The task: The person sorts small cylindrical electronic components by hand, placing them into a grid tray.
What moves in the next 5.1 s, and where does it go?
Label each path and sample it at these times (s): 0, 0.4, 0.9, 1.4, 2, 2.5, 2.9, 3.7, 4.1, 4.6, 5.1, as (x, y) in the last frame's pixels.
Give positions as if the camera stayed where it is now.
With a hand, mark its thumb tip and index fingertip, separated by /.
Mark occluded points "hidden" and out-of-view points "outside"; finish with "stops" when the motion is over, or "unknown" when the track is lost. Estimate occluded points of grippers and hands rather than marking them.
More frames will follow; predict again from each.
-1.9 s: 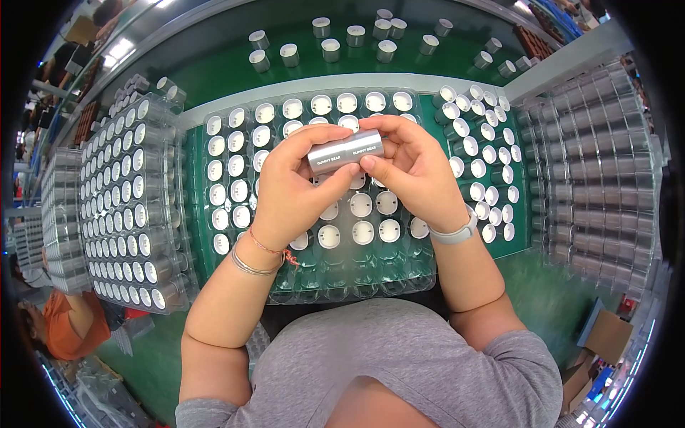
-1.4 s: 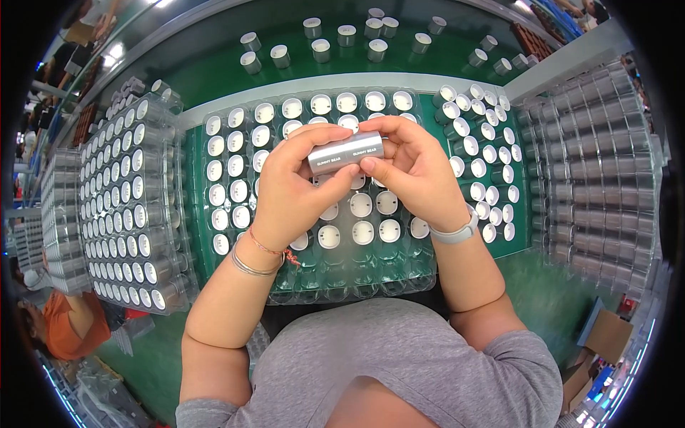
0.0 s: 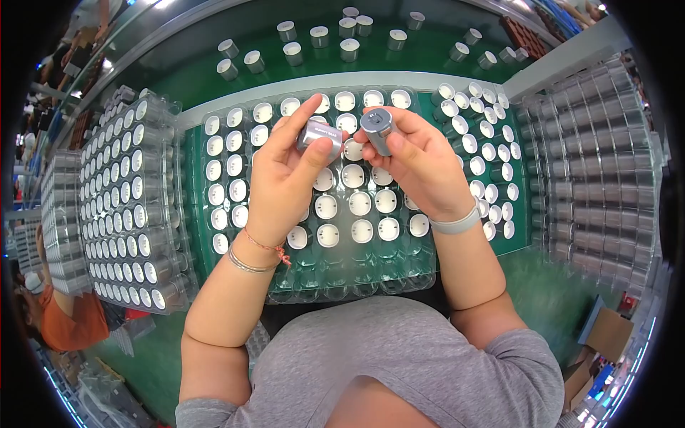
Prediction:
silver cylinder with white end: (320, 138) (331, 153) (331, 150) (333, 152) (331, 166) (154, 190) (162, 313) (205, 310) (210, 311) (231, 309) (249, 263)
silver cylinder with white end: (378, 129) (365, 140) (361, 146) (363, 146) (357, 158) (328, 198) (239, 266) (228, 269) (228, 266) stops
left hand: (331, 140)/(322, 101) (351, 170)/(336, 128) (354, 171)/(339, 133) (354, 171)/(341, 130) (331, 135)/(341, 150) (140, 233)/(133, 156) (158, 346)/(147, 286) (200, 327)/(196, 290) (207, 326)/(201, 296) (227, 316)/(221, 283) (233, 303)/(206, 277)
right hand: (391, 135)/(367, 107) (368, 157)/(360, 120) (366, 165)/(353, 125) (366, 164)/(353, 125) (362, 143)/(352, 149) (331, 218)/(320, 180) (240, 283)/(224, 265) (247, 287)/(223, 263) (247, 286)/(229, 256) (245, 322)/(212, 296) (259, 272)/(241, 249)

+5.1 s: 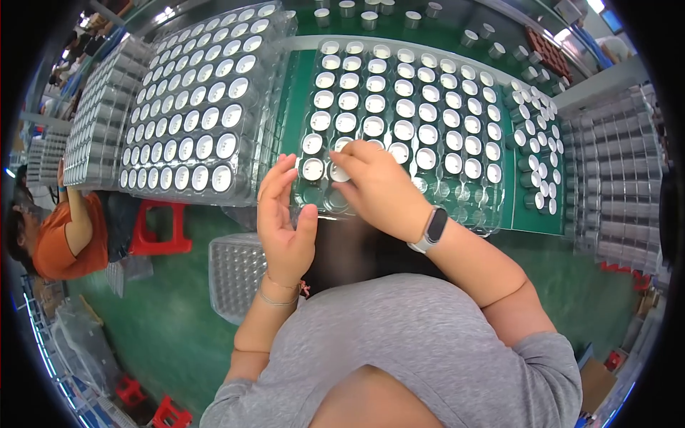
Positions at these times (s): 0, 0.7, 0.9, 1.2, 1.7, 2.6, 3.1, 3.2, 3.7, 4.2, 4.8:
silver cylinder with white end: (369, 19) (369, 19) (369, 19) (379, 22) (401, 28) (412, 82) (410, 79) (411, 83) (418, 99) (418, 88) (426, 97)
silver cylinder with white end: (412, 19) (412, 19) (412, 19) (429, 22) (468, 30) (456, 96) (452, 102) stops
left hand: (313, 205)/(293, 169) (362, 39)/(345, 11) (364, 19)/outside (352, 41)/(342, 30) (411, 34)/(398, 21) (430, 97)/(424, 68) (424, 86)/(417, 63) (425, 87)/(418, 66) (426, 112)/(419, 74) (419, 103)/(412, 62) (423, 112)/(429, 77)
right hand: (342, 187)/(335, 155) (434, 58)/(430, 34) (421, 24)/(419, 8) (379, 29)/(378, 18) (478, 25)/(466, 21) (459, 110)/(456, 81) (455, 114)/(455, 87) stops

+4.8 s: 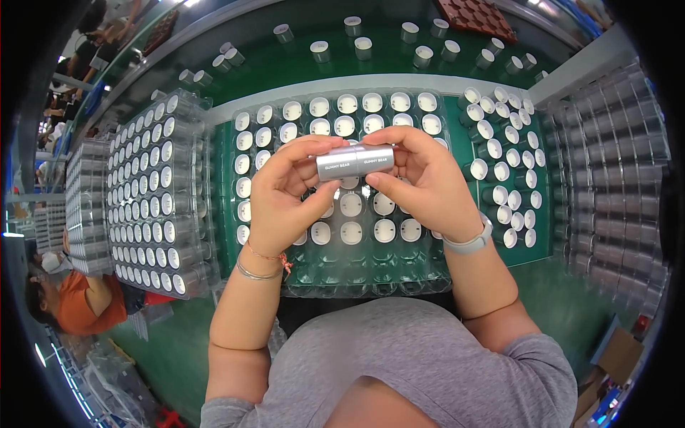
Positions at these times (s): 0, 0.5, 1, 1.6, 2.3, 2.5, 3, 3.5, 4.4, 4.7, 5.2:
silver cylinder with white end: (337, 164) (339, 162) (315, 155) (320, 159) (330, 168) (331, 168) (332, 169) (333, 171) (331, 160) (338, 166) (342, 164)
left hand: (334, 186)/(330, 145) (334, 184)/(331, 140) (318, 164)/(312, 123) (304, 154)/(331, 133) (348, 185)/(339, 141) (348, 188)/(341, 147) (348, 185)/(342, 148) (351, 185)/(345, 153) (342, 177)/(333, 139) (348, 180)/(324, 118) (354, 184)/(337, 131)
right hand: (372, 183)/(366, 143) (372, 181)/(368, 144) (377, 163)/(375, 134) (384, 149)/(364, 139) (371, 165)/(356, 145) (370, 179)/(357, 144) (365, 177)/(357, 148) (368, 181)/(358, 152) stops

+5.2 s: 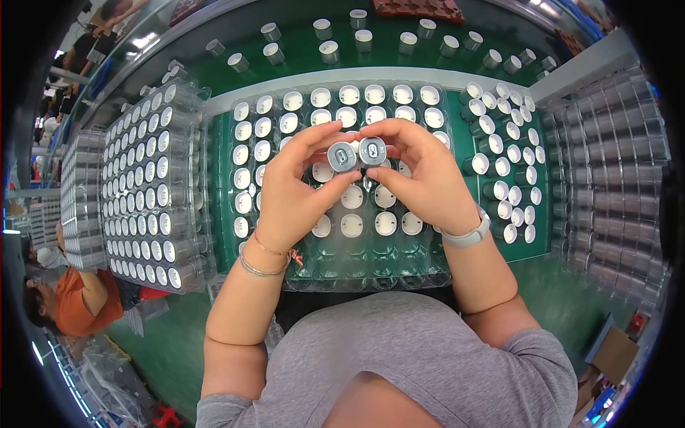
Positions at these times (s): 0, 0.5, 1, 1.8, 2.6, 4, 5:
silver cylinder with white end: (342, 156) (341, 160) (342, 163) (233, 243) (248, 251) hidden (328, 248)
silver cylinder with white end: (372, 151) (371, 153) (370, 153) (301, 249) (296, 252) stops
left hand: (355, 176)/(338, 122) (351, 175)/(339, 127) (339, 144)/(342, 136) (239, 250)/(218, 219) (253, 260)/(235, 230) (285, 254)/(275, 235) (325, 263)/(326, 259)
right hand: (373, 170)/(366, 132) (373, 170)/(364, 136) (374, 141)/(357, 136) (303, 261)/(288, 241) (301, 286)/(285, 236) (340, 300)/(314, 253) (372, 245)/(358, 225)

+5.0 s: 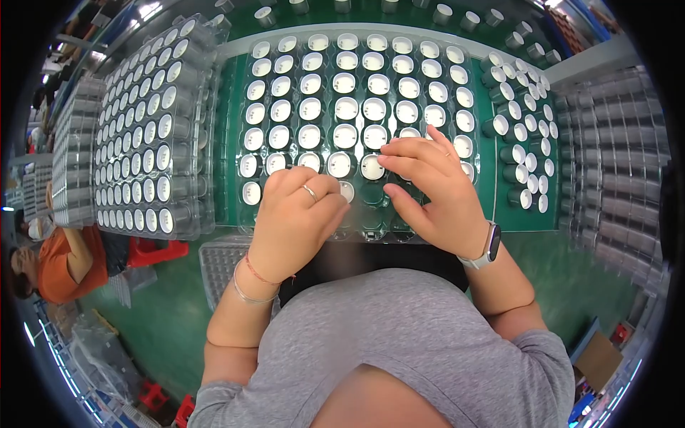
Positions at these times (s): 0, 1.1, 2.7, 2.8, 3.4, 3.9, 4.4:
silver cylinder with white end: (545, 29) (545, 29) (462, 91) (423, 96) (401, 79) (443, 59) (436, 71)
silver cylinder with white end: hidden hidden (473, 149) (439, 152) (402, 123) (394, 70) (387, 79)
left hand: (339, 210)/(342, 204) (346, 179)/(352, 169) (331, 208)/(333, 182) (330, 208)/(331, 176) (406, 138)/(403, 107) (369, 62)/(385, 63) (398, 94)/(388, 65)
right hand: (395, 189)/(384, 164) (495, 21)/(497, 6) (465, 102)/(455, 73) (426, 107)/(417, 76) (404, 81)/(399, 65) (461, 50)/(443, 47) (445, 58)/(427, 48)

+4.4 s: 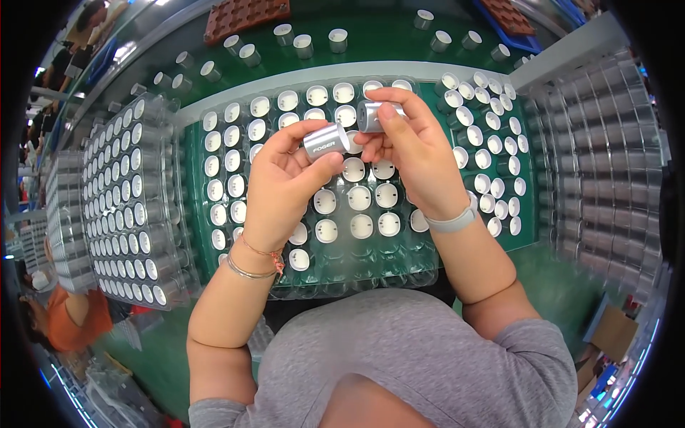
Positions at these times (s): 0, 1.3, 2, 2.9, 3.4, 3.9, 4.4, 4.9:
silver cylinder with white end: (380, 117) (356, 141) (353, 140) (351, 144) (353, 147) (348, 143) (349, 144) (350, 150)
silver cylinder with white end: (326, 142) (318, 150) (316, 149) (313, 152) (315, 157) (310, 151) (311, 152) (313, 156)
left hand: (338, 160)/(327, 125) (334, 164)/(326, 132) (333, 162)/(326, 129) (334, 165)/(324, 131) (337, 170)/(328, 136) (329, 163)/(321, 128) (333, 165)/(324, 129) (324, 154)/(327, 133)
right hand: (383, 108)/(366, 96) (345, 164)/(338, 124) (345, 164)/(337, 123) (358, 146)/(335, 126) (368, 133)/(338, 134) (349, 159)/(332, 123) (347, 152)/(332, 125) (353, 144)/(335, 130)

